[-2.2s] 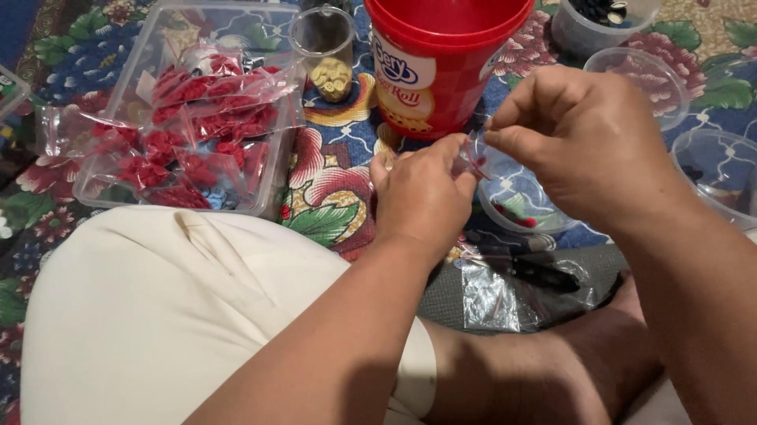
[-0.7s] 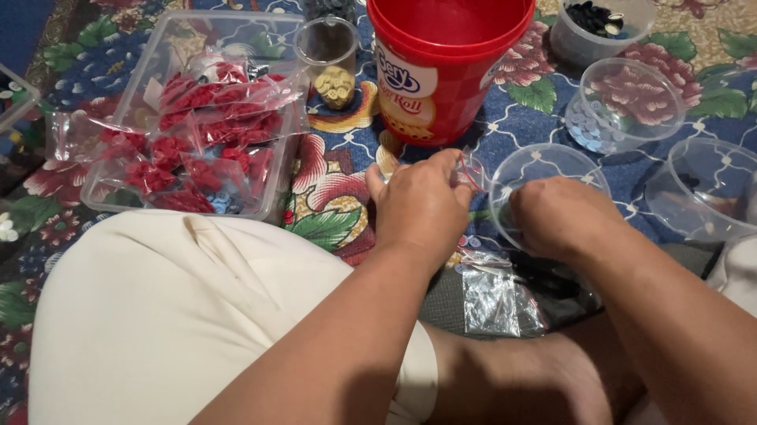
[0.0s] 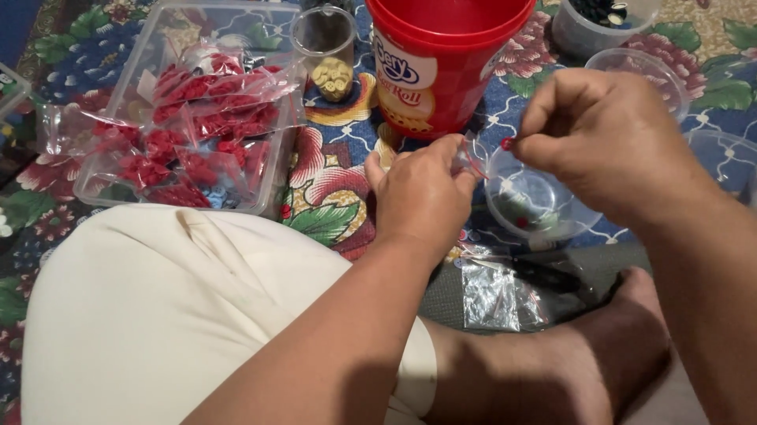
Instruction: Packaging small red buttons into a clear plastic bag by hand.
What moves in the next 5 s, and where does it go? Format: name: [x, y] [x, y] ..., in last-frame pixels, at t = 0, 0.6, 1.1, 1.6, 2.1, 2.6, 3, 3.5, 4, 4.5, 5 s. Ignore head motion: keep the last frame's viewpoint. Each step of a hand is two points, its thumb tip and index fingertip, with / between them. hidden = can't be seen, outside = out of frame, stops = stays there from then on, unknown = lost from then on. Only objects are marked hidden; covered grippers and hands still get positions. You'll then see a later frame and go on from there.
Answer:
small clear zip bag of red buttons: [471, 159] [468, 164] [470, 165] [471, 166] [475, 160] [410, 145] [414, 156] [420, 158] [425, 182] [446, 190] [452, 187]
small red button: [522, 222] [522, 222] [511, 200] [499, 175] [485, 145] hidden hidden hidden hidden hidden hidden
left hand: [463, 178]/[457, 145] [463, 181]/[455, 151] [463, 182]/[459, 150] [463, 184]/[459, 150] [467, 179]/[462, 145] [412, 159]/[400, 144] [419, 171]/[409, 157] [421, 172]/[414, 155] [420, 188]/[418, 184] [430, 201]/[424, 182] [446, 202]/[445, 183]
right hand: [525, 151]/[526, 143] [524, 172]/[516, 167] [525, 219]/[521, 212] [522, 220]/[519, 219] [507, 148]/[508, 147] [466, 213]/[459, 213] [462, 196]/[448, 192] [425, 231]/[426, 228] [463, 213]/[458, 211] [478, 167]/[477, 149] [466, 164]/[461, 147]

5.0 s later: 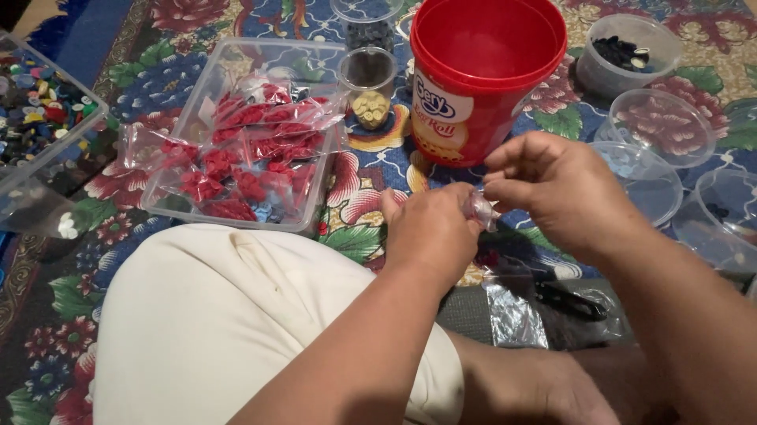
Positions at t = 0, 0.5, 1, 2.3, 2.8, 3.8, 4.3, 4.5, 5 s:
small clear zip bag of red buttons: [479, 209] [459, 190] [441, 170] [467, 208] [477, 217] [461, 198] [444, 180] [457, 193] [471, 206]
left hand: [472, 223]/[472, 205] [453, 202]/[444, 175] [445, 183]/[429, 153] [458, 221]/[458, 198] [467, 228]/[464, 222] [477, 210]/[454, 198] [467, 192]/[438, 179] [481, 204]/[452, 191] [487, 219]/[463, 201]
right hand: [494, 189]/[490, 173] [505, 184]/[494, 173] [461, 213]/[451, 206] [500, 251]/[490, 244] [494, 211]/[496, 203] [515, 210]/[504, 205] [512, 262]/[517, 258] [498, 248]/[509, 244] [510, 246]/[518, 244]

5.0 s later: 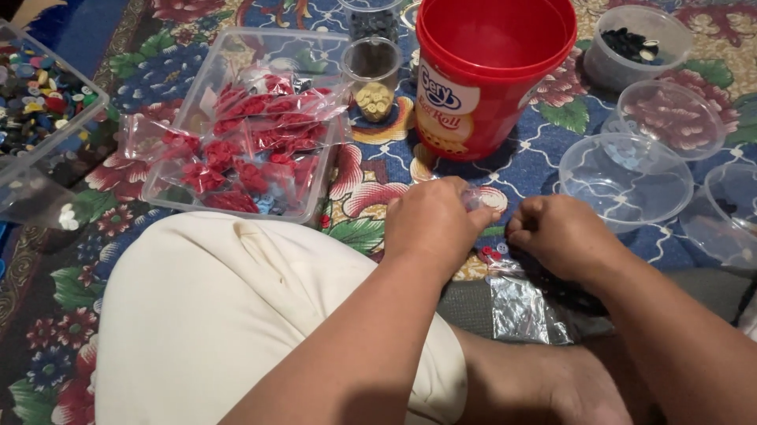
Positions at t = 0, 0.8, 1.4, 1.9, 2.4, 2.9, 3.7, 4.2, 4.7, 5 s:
small clear zip bag of red buttons: [473, 199] [478, 206] [480, 204] [449, 178] [464, 201] [478, 203] [442, 184] [477, 200] [476, 195] [483, 181]
small red button: [496, 255] [496, 255] [484, 201] hidden hidden hidden hidden hidden hidden hidden
small red button: [486, 251] [486, 251] [486, 251] [486, 251] [483, 227] [480, 199] hidden hidden hidden hidden
left hand: [489, 213]/[465, 195] [494, 223]/[472, 209] [487, 227]/[476, 212] [470, 192]/[445, 186] [474, 215]/[453, 204] [477, 223]/[468, 212] [461, 201]/[435, 195] [475, 202]/[459, 198] [506, 231]/[475, 180] [494, 207]/[486, 194]
right hand: [512, 241]/[520, 238] [521, 255]/[522, 246] [492, 211]/[491, 210] [494, 263]/[488, 249] [491, 265]/[490, 260] [493, 212]/[488, 210] [443, 266]/[454, 265] [493, 198]/[495, 202] [489, 200]/[494, 217] [515, 174]/[509, 179]

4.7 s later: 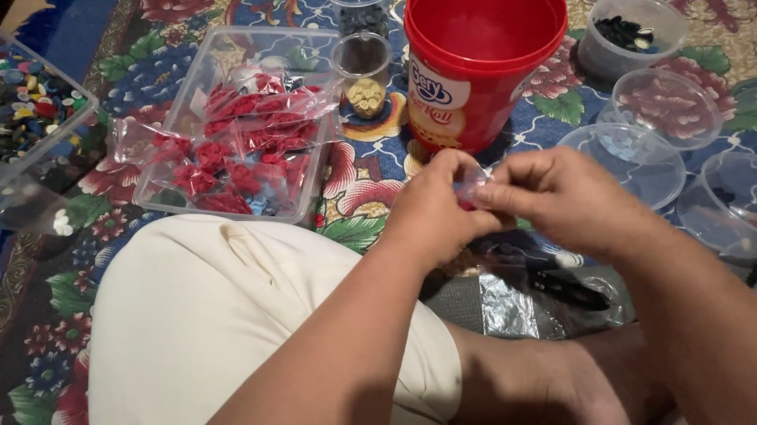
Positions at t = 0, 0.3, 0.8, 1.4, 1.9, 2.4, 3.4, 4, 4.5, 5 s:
small clear zip bag of red buttons: [471, 191] [478, 178] [479, 203] [478, 199] [473, 203] [471, 199] [315, 108] [278, 100] stops
shallow round clear plastic bowl: [622, 170] [622, 170] [622, 170] [622, 170] [622, 170] [622, 170] [626, 166] [573, 104] [559, 124] [559, 124]
left hand: [502, 228]/[470, 177] [489, 203]/[481, 191] [475, 188]/[464, 179] [472, 191]/[472, 201] [465, 184]/[467, 196] [455, 181]/[460, 180] [308, 129]/[323, 123] [438, 167]/[434, 159] [482, 225]/[470, 209] [449, 186]/[437, 171]
right hand: [484, 197]/[489, 214] [510, 169]/[503, 175] [500, 190]/[486, 186] [496, 181]/[486, 188] [487, 178]/[483, 191] [485, 179]/[475, 184] [530, 219]/[548, 187] [596, 197]/[602, 169] [597, 184]/[607, 157] [501, 184]/[503, 148]

